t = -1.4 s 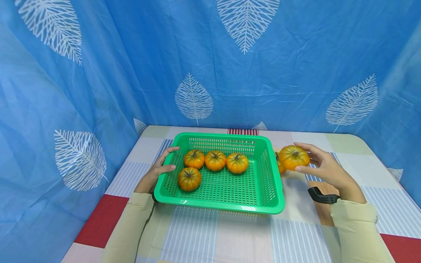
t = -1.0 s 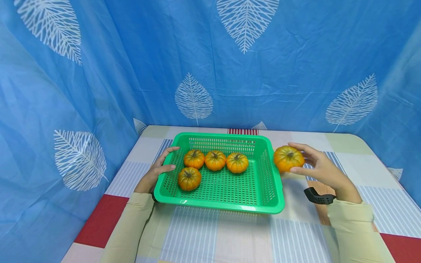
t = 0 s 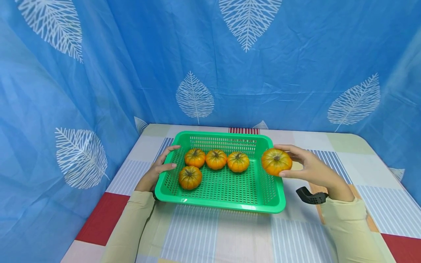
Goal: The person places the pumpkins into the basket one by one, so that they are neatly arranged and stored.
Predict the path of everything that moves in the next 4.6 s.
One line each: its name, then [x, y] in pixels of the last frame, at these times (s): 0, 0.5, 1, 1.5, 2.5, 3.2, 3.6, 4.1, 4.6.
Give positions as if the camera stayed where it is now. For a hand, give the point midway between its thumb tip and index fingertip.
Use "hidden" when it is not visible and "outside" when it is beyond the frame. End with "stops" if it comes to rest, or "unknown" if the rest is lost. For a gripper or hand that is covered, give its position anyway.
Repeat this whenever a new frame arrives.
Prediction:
small orange pumpkin: [276, 162] [266, 167] [254, 170] [240, 171] [221, 177] [217, 181] stops
right hand: [279, 161] [267, 166] [254, 169] [238, 170] [221, 176] [216, 179] [216, 180] [215, 179] [217, 177]

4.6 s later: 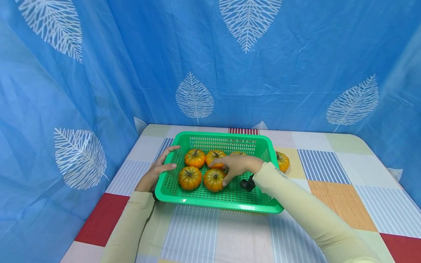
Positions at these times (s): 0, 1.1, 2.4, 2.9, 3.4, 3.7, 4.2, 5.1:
right hand: [216, 176] [226, 158] [263, 139] [277, 139] [285, 141] [288, 142] [287, 147] [285, 156]

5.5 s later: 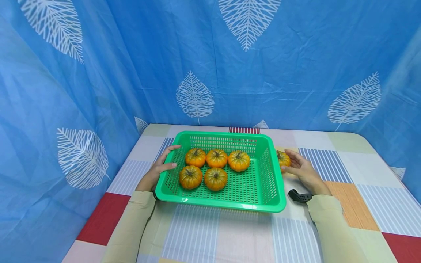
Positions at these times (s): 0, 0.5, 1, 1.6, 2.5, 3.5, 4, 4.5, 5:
small orange pumpkin: [283, 161] [283, 161] [283, 159] [286, 153] [287, 145] [270, 153] [263, 158] [256, 163] [251, 172]
right hand: [285, 158] [285, 159] [287, 157] [293, 150] [294, 143] [277, 152] [269, 157] [261, 163] [254, 171]

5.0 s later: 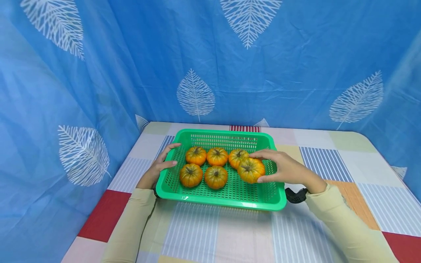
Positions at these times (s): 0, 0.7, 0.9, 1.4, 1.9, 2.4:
small orange pumpkin: [251, 170] [245, 177] [244, 179] [244, 184] [241, 182] [241, 181]
right hand: [255, 170] [247, 177] [246, 180] [246, 184] [245, 182] [245, 179]

